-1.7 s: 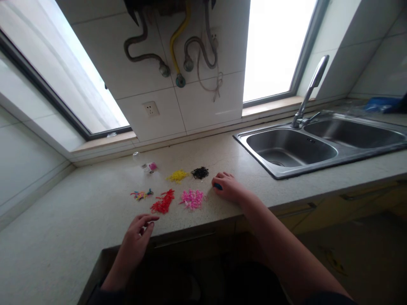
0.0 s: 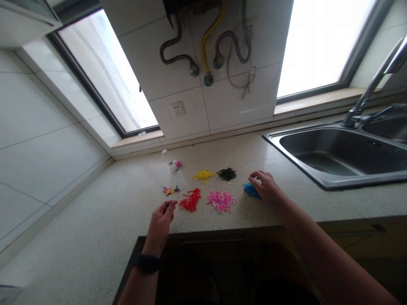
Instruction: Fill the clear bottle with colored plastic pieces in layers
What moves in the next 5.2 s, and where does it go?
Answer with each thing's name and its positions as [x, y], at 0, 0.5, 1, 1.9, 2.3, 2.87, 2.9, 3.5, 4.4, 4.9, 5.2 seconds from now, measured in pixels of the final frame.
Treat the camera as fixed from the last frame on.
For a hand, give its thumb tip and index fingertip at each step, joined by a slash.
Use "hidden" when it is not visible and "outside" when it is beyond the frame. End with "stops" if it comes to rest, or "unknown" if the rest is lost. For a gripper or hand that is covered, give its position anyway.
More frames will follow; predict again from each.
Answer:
black plastic loop: [177, 188] [177, 188] [177, 188] hidden hidden [171, 186] [171, 186] [225, 169] hidden hidden hidden
left hand: [175, 203]/[176, 203] [189, 205]/[190, 205] [185, 201]/[190, 198] [188, 216]/[189, 218] [188, 216]/[188, 218] [188, 216]/[189, 218] [188, 216]/[189, 218] [188, 216]/[189, 220] [185, 205]/[185, 208] [174, 171]/[174, 170] [176, 170]/[176, 170]
right hand: [250, 178]/[250, 180] [249, 180]/[249, 181] [249, 179]/[250, 181] [178, 190]/[182, 189] [178, 188]/[181, 188] [172, 187]/[174, 190] [172, 187]/[175, 190] [227, 170]/[228, 172] [252, 167]/[252, 169] [254, 165]/[253, 167] [254, 164]/[253, 167]

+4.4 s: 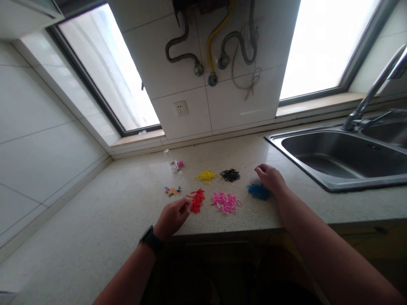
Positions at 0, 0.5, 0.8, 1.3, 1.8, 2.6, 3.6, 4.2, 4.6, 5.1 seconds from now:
dark plastic loop: hidden hidden hidden [190, 169] [214, 216] [217, 222] [216, 169] hidden hidden hidden
left hand: [189, 206]/[190, 210] [176, 171]/[176, 170] [178, 170]/[177, 170] [189, 170]/[188, 171] [217, 218]/[217, 223] [216, 226]/[213, 232] [216, 169]/[215, 170] [161, 189]/[162, 187] stops

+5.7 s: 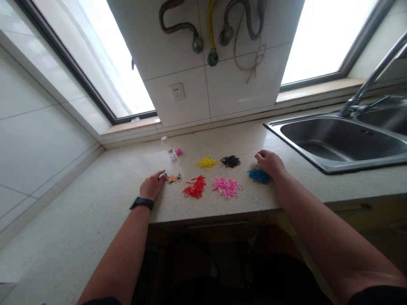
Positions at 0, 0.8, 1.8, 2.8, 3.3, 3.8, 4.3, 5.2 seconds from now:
blue plastic loop: [165, 175] [206, 185] hidden hidden hidden hidden hidden hidden
yellow plastic loop: hidden hidden hidden hidden hidden [171, 170] [175, 165] [206, 156]
left hand: [164, 177]/[164, 172] [207, 185]/[203, 193] [231, 173]/[230, 171] [158, 177]/[160, 177] stops
right hand: [257, 156]/[256, 157] [260, 154]/[257, 157] [261, 153]/[258, 156] [197, 166]/[194, 165] [171, 176]/[171, 175] [171, 168]/[170, 169] [175, 164]/[174, 162] [208, 158]/[205, 156]

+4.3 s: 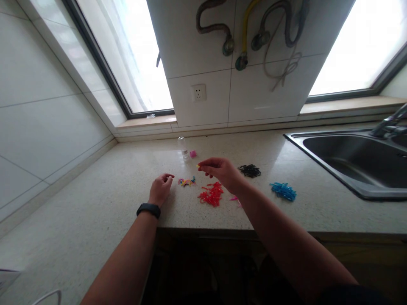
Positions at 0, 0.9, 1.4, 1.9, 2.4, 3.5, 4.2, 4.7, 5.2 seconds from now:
yellow plastic loop: [199, 169] [225, 163] hidden hidden hidden hidden hidden hidden hidden
blue plastic loop: hidden hidden [194, 179] [194, 179] [194, 178] [209, 174] hidden hidden hidden
left hand: [172, 178]/[174, 177] [173, 178]/[175, 179] [190, 181]/[192, 177] [191, 182]/[192, 182] [192, 182]/[193, 180] [210, 175]/[208, 179] unknown
right hand: [200, 168]/[198, 166] [227, 164]/[224, 162] [239, 163]/[235, 162] [238, 164]/[234, 163] [237, 166]/[234, 165] [235, 170]/[230, 168] unknown

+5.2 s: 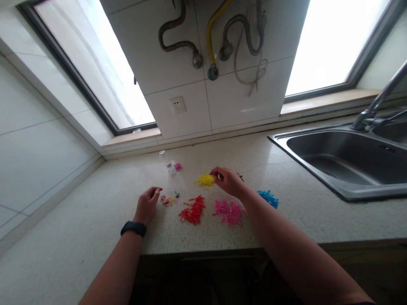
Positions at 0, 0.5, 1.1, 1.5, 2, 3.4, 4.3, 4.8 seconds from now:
yellow plastic loop: hidden hidden hidden [171, 190] [186, 186] hidden hidden hidden
black plastic loop: [177, 195] [177, 195] [177, 195] [177, 195] [177, 195] hidden [190, 198] [200, 207]
left hand: [159, 192]/[162, 191] [154, 188]/[158, 188] [154, 188]/[159, 188] [154, 188]/[158, 188] [160, 190]/[163, 191] [172, 196]/[173, 195] [187, 197]/[189, 198] [208, 220]/[210, 210]
right hand: [215, 178]/[210, 177] [180, 190]/[176, 192] [176, 191]/[175, 193] [173, 190]/[172, 189] [187, 187]/[189, 184] [280, 195]/[276, 193] [255, 208]/[250, 205] [211, 225]/[214, 224]

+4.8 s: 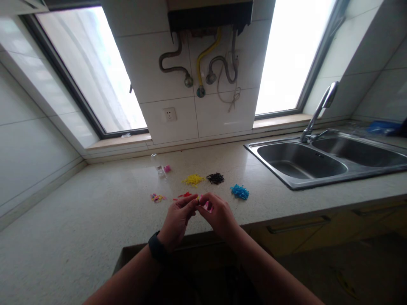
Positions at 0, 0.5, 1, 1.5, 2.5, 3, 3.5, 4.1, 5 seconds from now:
yellow plastic loop: [199, 199] [198, 203] [199, 202] [203, 208] [204, 217] [203, 214] [202, 214] hidden hidden
black plastic loop: [189, 198] [200, 205] [228, 198] [227, 202] [227, 202] [226, 201] [226, 201] [225, 202] hidden
left hand: [197, 202]/[198, 197] [199, 204]/[198, 203] [198, 201]/[198, 201] [202, 208]/[200, 205] [192, 231]/[209, 223] [196, 224]/[205, 214] [198, 224]/[198, 211] [197, 189]/[196, 183] [153, 192]/[153, 189]
right hand: [198, 207]/[201, 206] [203, 207]/[203, 209] [228, 198]/[229, 198] [228, 202]/[229, 203] stops

